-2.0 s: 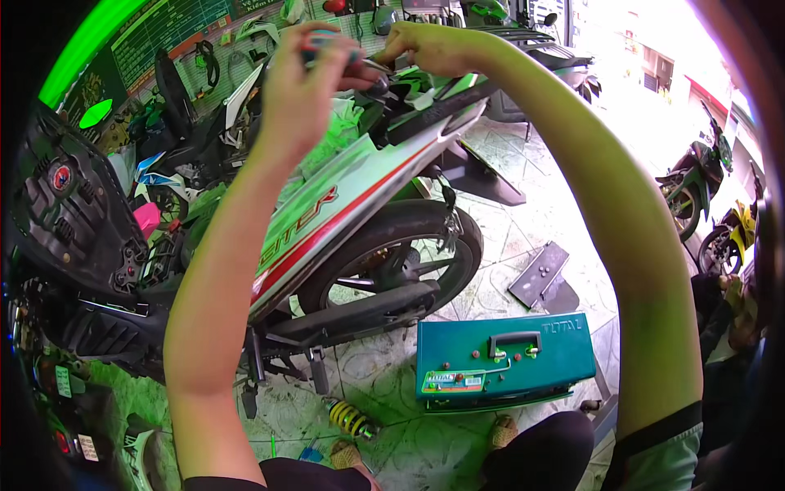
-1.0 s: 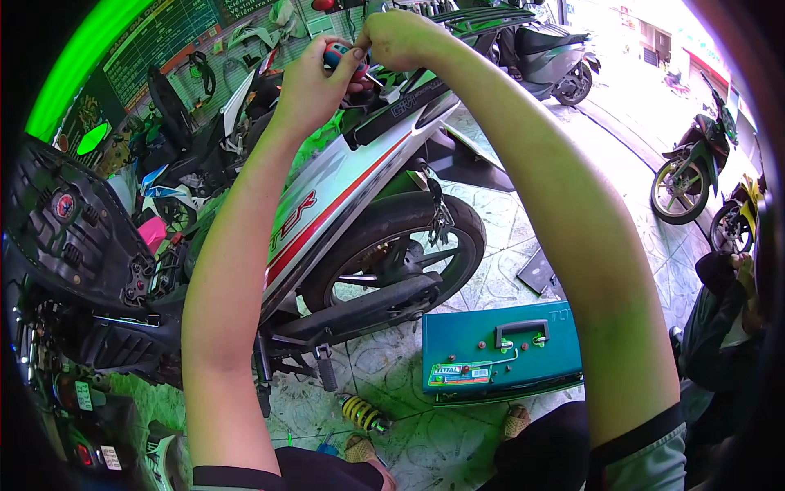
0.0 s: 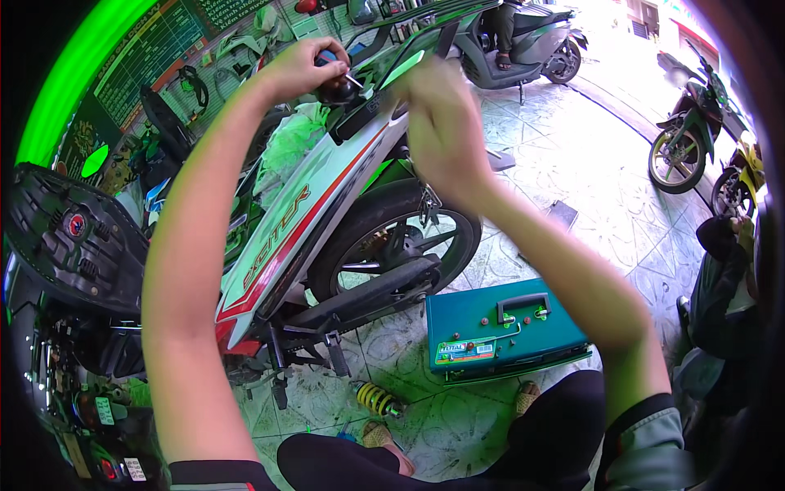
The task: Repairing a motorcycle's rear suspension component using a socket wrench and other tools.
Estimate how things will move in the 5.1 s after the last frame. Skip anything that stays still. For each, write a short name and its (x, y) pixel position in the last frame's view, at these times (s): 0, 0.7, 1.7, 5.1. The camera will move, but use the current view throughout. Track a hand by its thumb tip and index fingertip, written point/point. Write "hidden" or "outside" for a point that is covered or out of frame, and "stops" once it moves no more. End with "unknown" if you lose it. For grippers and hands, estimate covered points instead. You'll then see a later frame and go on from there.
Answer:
teal toolbox drawer: (515, 369) (512, 366) (511, 373) (465, 395)
left hand: (349, 69)/(342, 61) (350, 79)/(345, 66) (357, 54)/(347, 54) unknown
right hand: (410, 107)/(399, 113) (521, 393)/(501, 381) (517, 376)/(504, 366) unknown

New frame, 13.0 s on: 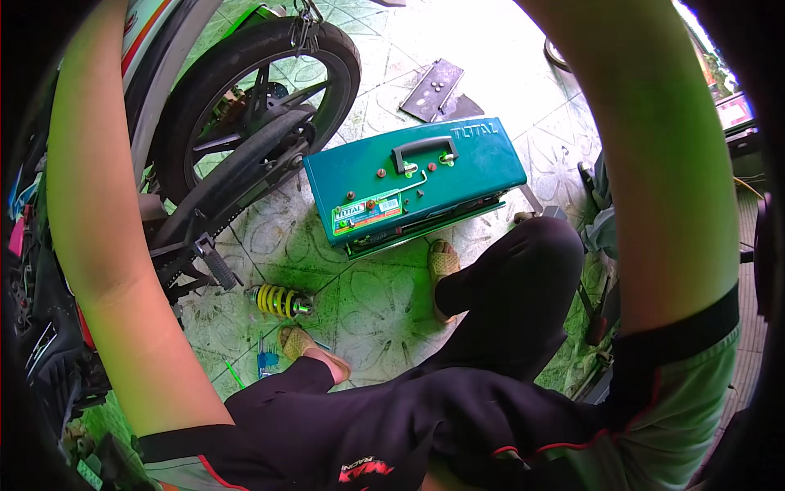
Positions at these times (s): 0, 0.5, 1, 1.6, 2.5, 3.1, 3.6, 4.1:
stubby blue and red screwdriver: hidden hidden hidden (319, 294) (419, 241) hidden hidden hidden
teal toolbox drawer: (427, 228) (427, 228) (427, 228) (423, 247) (427, 259) (426, 259) (410, 235) (413, 234)

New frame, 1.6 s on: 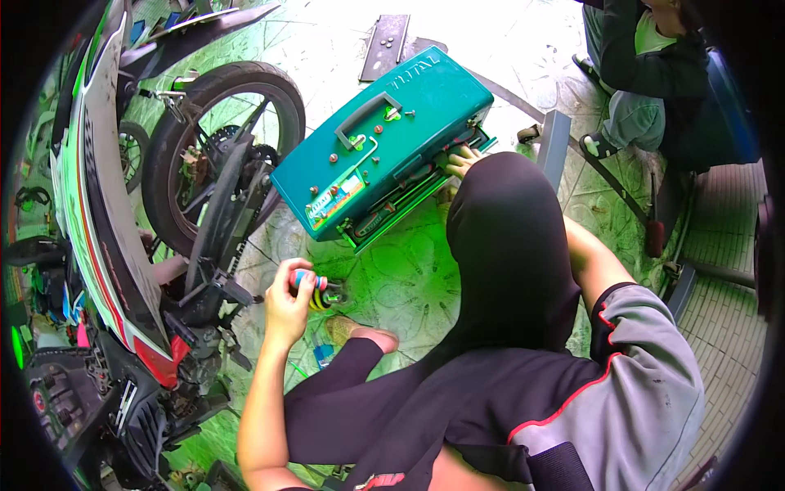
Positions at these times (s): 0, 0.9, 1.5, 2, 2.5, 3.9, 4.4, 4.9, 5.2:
stubby blue and red screwdriver: (308, 280) (424, 193) hidden hidden hidden hidden hidden hidden hidden
teal toolbox drawer: (423, 200) (436, 210) (434, 210) (420, 189) (416, 189) (423, 187) (417, 181) stops
left hand: (319, 276)/(310, 270) (429, 193)/(419, 182) (427, 193)/(424, 184) (436, 262)/(435, 257) (405, 273)/(403, 273) (373, 256)/(371, 257) (358, 220)/(366, 217) (355, 224)/(368, 224) (348, 221)/(367, 220)
right hand: (461, 186)/(447, 165) (510, 222)/(503, 207) (485, 207)/(481, 198) (464, 163)/(467, 155) (456, 164)/(460, 143) (484, 118)/(479, 124) (486, 113)/(478, 125) (493, 108)/(490, 119) (484, 111)/(484, 118)

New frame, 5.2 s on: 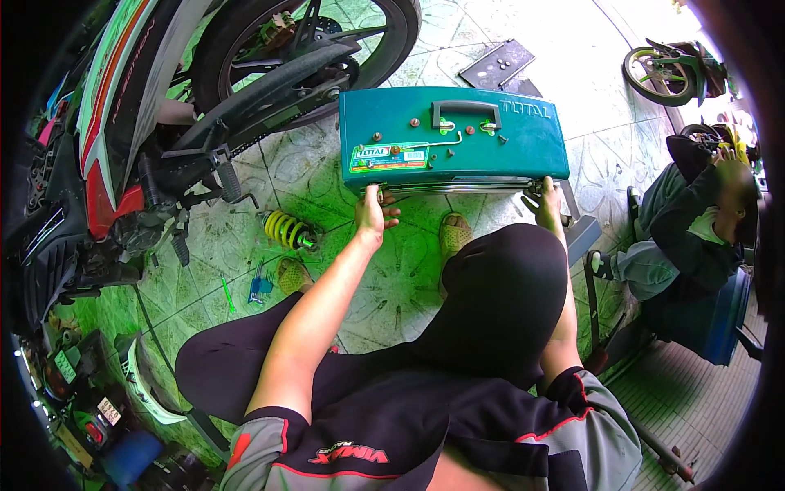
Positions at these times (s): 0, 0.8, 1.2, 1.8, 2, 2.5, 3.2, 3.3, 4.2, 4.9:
left hand: (374, 182)/(389, 193) (395, 192)/(393, 199) (416, 204)/(420, 213) (399, 196)/(416, 201) (395, 221)/(395, 224) (429, 256)/(430, 242) (430, 216)/(439, 222) (425, 214)/(433, 220) (390, 226)/(392, 227) (376, 209)/(383, 212)
right hand: (545, 177)/(539, 181) (499, 138)/(503, 132) (472, 134)/(476, 128) (441, 168)/(448, 143) (438, 168)/(441, 147) (449, 160)/(447, 152) (421, 247)/(422, 235) (415, 244)/(416, 232) (389, 134)/(380, 124) (417, 114)/(431, 127)

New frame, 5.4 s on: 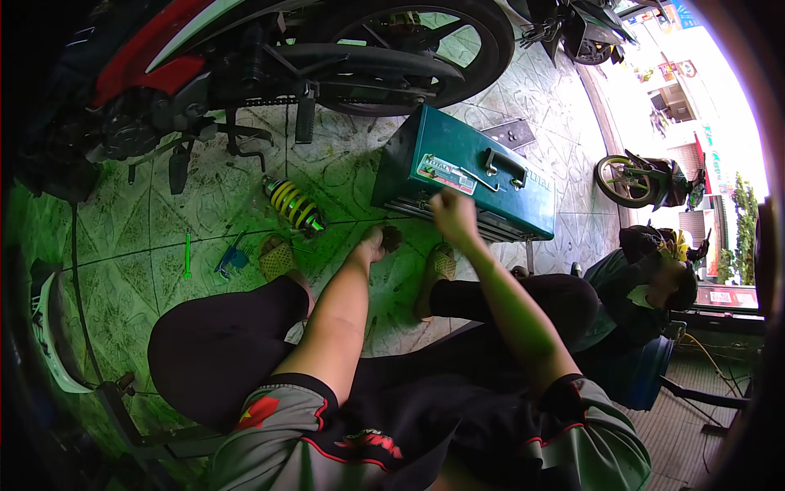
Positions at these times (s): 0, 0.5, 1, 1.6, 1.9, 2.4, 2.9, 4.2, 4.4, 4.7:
silver L-shaped hex key: (480, 180) (480, 180) (480, 180) (480, 180) (480, 180) (480, 180) (480, 180) (481, 173) (475, 172) (462, 195)
left hand: (380, 223)/(390, 228) (401, 228)/(408, 232) (381, 221)/(385, 226) (393, 222)/(402, 229) (390, 225)/(396, 227) (337, 221)/(324, 227) (215, 181)/(212, 192) (220, 178)/(216, 178) (224, 174)/(221, 174) (216, 155)/(212, 155)
right hand: (432, 197)/(438, 205) (398, 243)/(405, 230) (430, 157)/(443, 148) (393, 218)/(403, 219) (388, 236)/(394, 232) (376, 248)/(376, 238) (501, 168)/(512, 144) (494, 191)/(505, 192) (484, 200)/(493, 197) (474, 222)/(480, 219)

